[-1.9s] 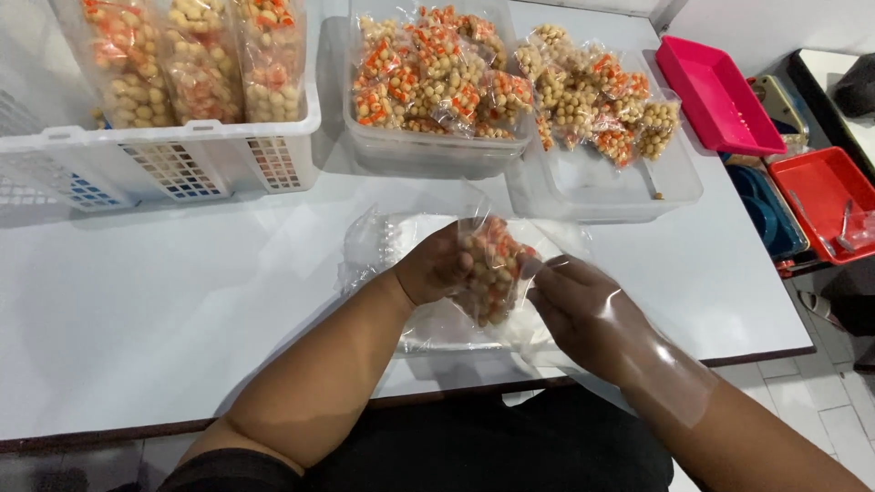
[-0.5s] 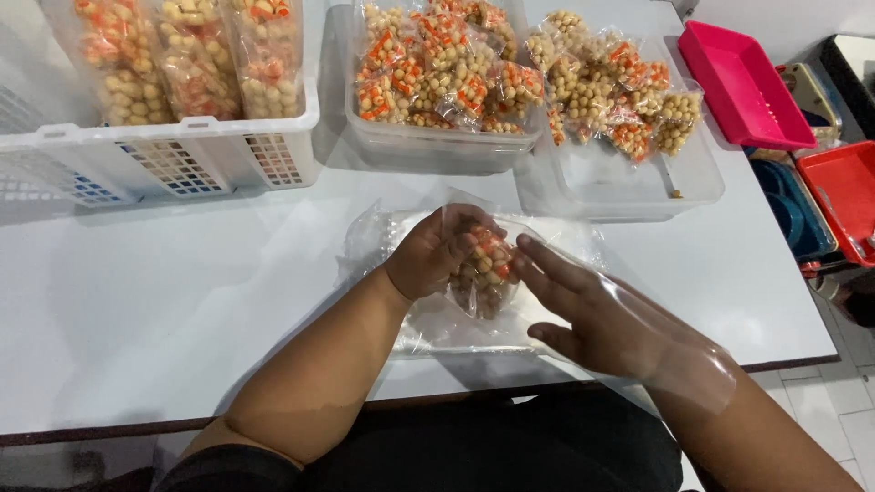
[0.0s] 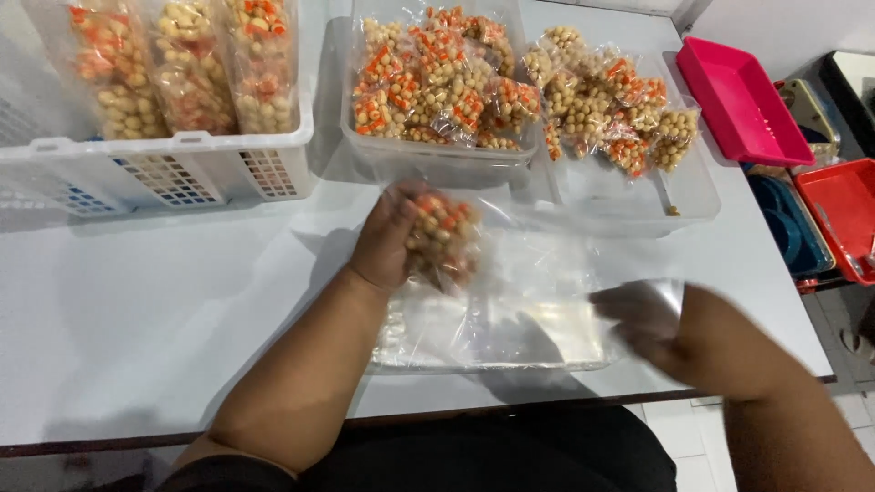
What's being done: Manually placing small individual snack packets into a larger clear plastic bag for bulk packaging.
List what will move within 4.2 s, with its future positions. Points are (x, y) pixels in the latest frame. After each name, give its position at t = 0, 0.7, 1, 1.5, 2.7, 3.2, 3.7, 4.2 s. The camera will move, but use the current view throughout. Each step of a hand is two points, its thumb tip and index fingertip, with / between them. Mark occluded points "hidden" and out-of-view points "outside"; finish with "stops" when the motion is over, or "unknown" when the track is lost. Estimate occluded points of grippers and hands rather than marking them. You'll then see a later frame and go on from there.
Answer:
large clear plastic bag: (513, 260) (486, 205) (493, 200) (516, 217) (542, 297) (525, 302) (536, 314) (535, 315)
small orange-printed snack packet: hidden hidden (602, 143) (717, 257) (606, 338) (549, 281) (498, 268) (477, 271)
left hand: (412, 204)/(425, 196) (354, 169)/(401, 170) (365, 171)/(412, 172) (386, 182)/(430, 187) (444, 238)/(462, 225) (452, 248)/(474, 230) (471, 272)/(501, 224) (466, 262)/(487, 228)
right hand: (624, 341)/(599, 310) (553, 151)/(561, 157) (616, 129)/(619, 140) (751, 257)/(721, 245) (636, 318)/(625, 336) (576, 320)/(585, 286) (549, 305)/(526, 262) (530, 308)/(518, 241)

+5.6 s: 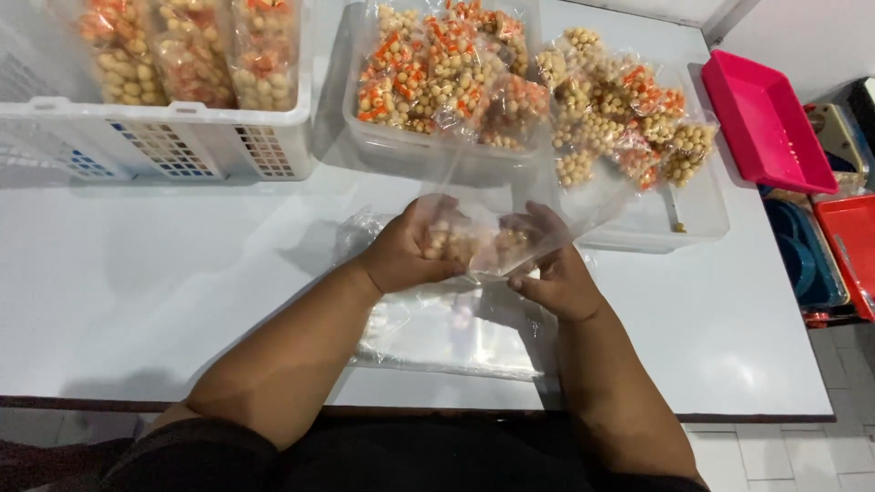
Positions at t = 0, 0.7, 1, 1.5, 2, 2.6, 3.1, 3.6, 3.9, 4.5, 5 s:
large clear plastic bag: (499, 198) (486, 181) (456, 174) (452, 168) (457, 169) (463, 173) (477, 195) (480, 202) (484, 181) (561, 196) (502, 218)
left hand: (467, 277)/(459, 205) (452, 255)/(432, 190) (442, 233)/(415, 174) (433, 225)/(409, 174) (424, 214)/(412, 178) (426, 212)/(420, 183) (454, 252)/(445, 228) (459, 285)/(447, 207) (450, 258)/(441, 201) (385, 239)/(445, 168) (460, 264)/(472, 233)
right hand: (508, 284)/(536, 202) (558, 230)/(600, 197) (518, 261)/(516, 208) (501, 270)/(493, 222) (485, 288)/(471, 238) (468, 303)/(448, 251) (508, 273)/(518, 263) (506, 249)/(516, 233) (575, 216)/(559, 201) (599, 241)/(573, 221) (524, 297)/(494, 230)

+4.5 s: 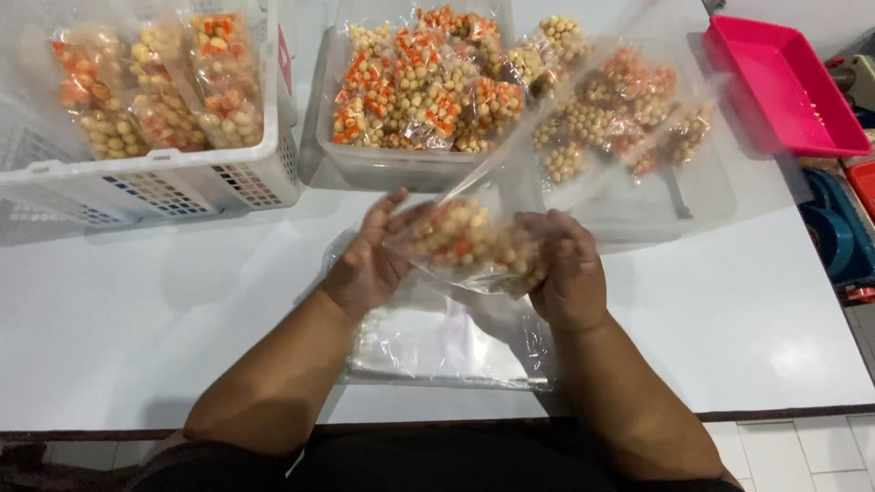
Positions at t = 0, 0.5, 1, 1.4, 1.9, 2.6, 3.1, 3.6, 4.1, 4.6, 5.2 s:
large clear plastic bag: (526, 198) (465, 227) (434, 204) (465, 210) (466, 201) (480, 205) (493, 248) (495, 263) (494, 279) (494, 290) (459, 306)
small snack packet of beige balls: (562, 161) (562, 161) (562, 161) (562, 161) (590, 126) (642, 229) (559, 256) (524, 307) (497, 320) (487, 311) (480, 300)
left hand: (341, 262)/(407, 183) (432, 276)/(444, 244) (351, 223)/(394, 213) (374, 222)/(394, 226) (381, 224)/(396, 224) (390, 234)/(410, 202) (407, 255)/(434, 213) (407, 259)/(426, 202) (431, 264)/(424, 200) (445, 272)/(445, 215) (411, 281)/(407, 227)
right hand: (575, 240)/(550, 221) (484, 308)/(457, 241) (616, 199)/(611, 190) (565, 158)/(563, 143) (588, 125)/(590, 110) (642, 240)/(653, 210) (575, 274)/(570, 248) (582, 418)/(511, 307) (529, 347)/(553, 330) (496, 349)/(509, 334) (486, 330)/(491, 310)

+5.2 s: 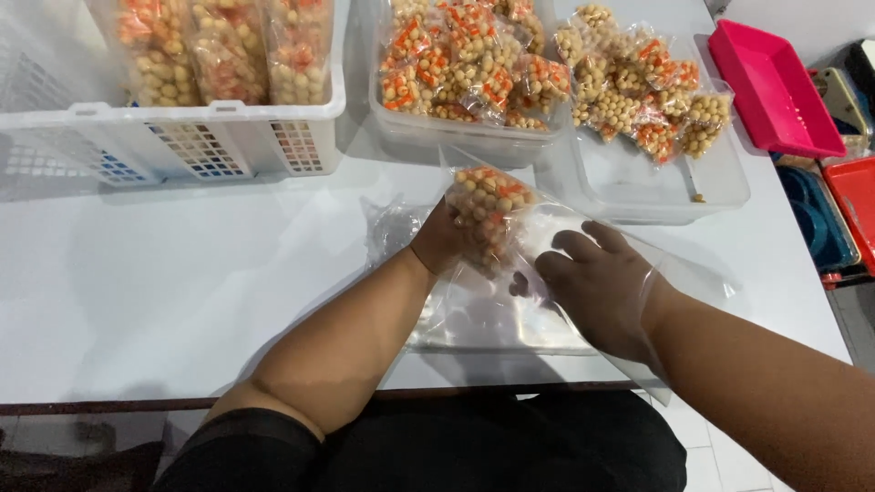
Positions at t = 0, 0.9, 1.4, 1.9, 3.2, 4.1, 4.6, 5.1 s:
large clear plastic bag: (554, 267) (551, 231) (546, 202) (552, 197) (543, 208) (546, 247) (557, 257) (560, 256)
small snack packet of beige balls: (539, 269) (532, 252) (525, 234) (527, 231) (528, 239) (530, 267) (528, 270) (521, 275)
small orange-printed snack packet: hidden hidden hidden (626, 88) (706, 249) (696, 321) (635, 304) (535, 257)
left hand: (510, 241)/(496, 191) (470, 203)/(483, 166) (463, 179)/(470, 180) (463, 167)/(468, 175) (462, 194)/(474, 170) (474, 222)/(488, 172) (474, 222)/(494, 178) (489, 231)/(495, 177)
right hand: (541, 298)/(550, 278) (821, 107)/(795, 152) (623, 137)/(646, 92) (603, 135)/(601, 125) (691, 258)/(715, 237) (710, 345)/(711, 299) (669, 323)/(711, 348) (550, 273)/(538, 266)

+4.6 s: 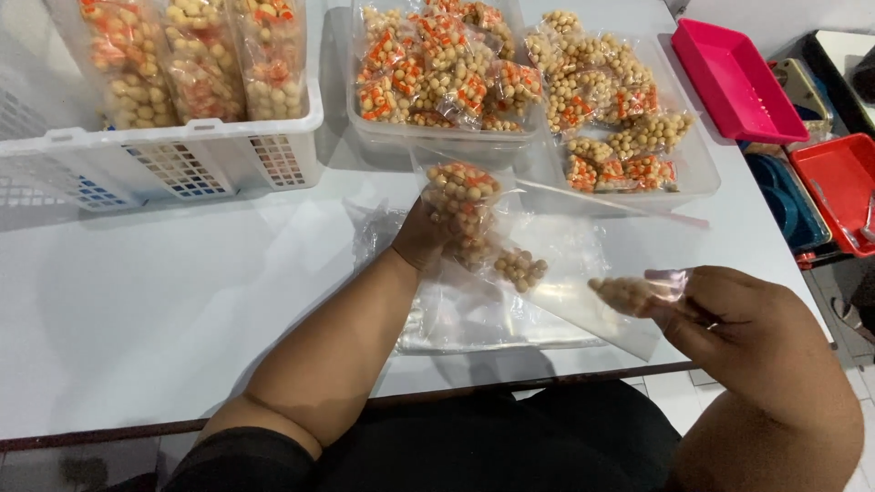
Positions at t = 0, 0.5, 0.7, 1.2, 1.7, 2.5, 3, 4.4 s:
large clear plastic bag: (547, 253) (549, 251) (550, 253) (546, 246) (546, 235) stops
small snack packet of beige balls: (520, 268) (513, 273) (511, 276) (512, 264) (515, 251) hidden hidden hidden
small orange-printed snack packet: (626, 294) (525, 255) (508, 261) (517, 257) (519, 246) (520, 247) (514, 249) hidden
small orange-printed snack packet: (608, 168) (608, 168) (608, 168) (608, 168) (608, 168) (646, 125) (663, 115) (557, 226)
left hand: (463, 224)/(480, 180) (479, 231)/(481, 179) (479, 233)/(479, 180) (451, 218)/(472, 170) (448, 201)/(463, 164) (456, 197)/(466, 177) (452, 204)/(463, 172) (477, 222)/(488, 178)
right hand: (660, 310)/(701, 331) (541, 269)/(529, 263) (533, 276)/(526, 275) (578, 274)/(524, 245) (636, 133)/(635, 122) (661, 124)/(652, 118) (650, 132)/(666, 115) (570, 258)/(542, 235)

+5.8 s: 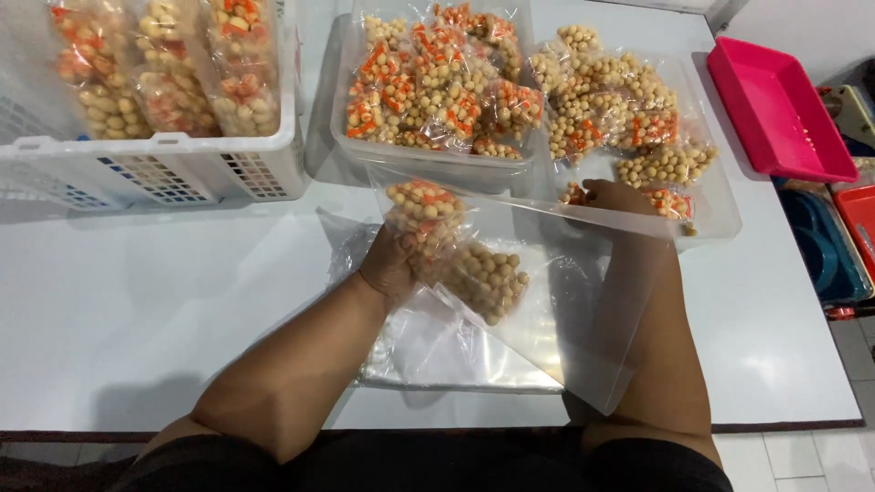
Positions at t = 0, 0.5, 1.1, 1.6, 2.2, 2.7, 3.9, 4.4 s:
large clear plastic bag: (520, 273) (521, 266) (511, 261) (518, 269) (515, 280) (516, 282) (507, 249) (502, 243)
small orange-printed snack packet: hidden (634, 176) (724, 212) (617, 281) (487, 266) (479, 274) (476, 244) (475, 243)
small orange-printed snack packet: (574, 195) (574, 195) (574, 195) (574, 195) (574, 195) (574, 195) (602, 212) (681, 177)
left hand: (415, 234)/(439, 179) (417, 235)/(435, 178) (412, 236)/(436, 193) (426, 245)/(442, 202) (439, 260)/(451, 209) (437, 266)/(456, 210) (407, 226)/(423, 214) (403, 232)/(416, 214)
right hand: (572, 211)/(582, 190) (623, 184)/(640, 172) (723, 229)/(749, 188) (640, 301)/(636, 279) (503, 305)/(498, 296) (529, 292)/(482, 266) (574, 236)/(599, 208) (685, 190)/(693, 148)

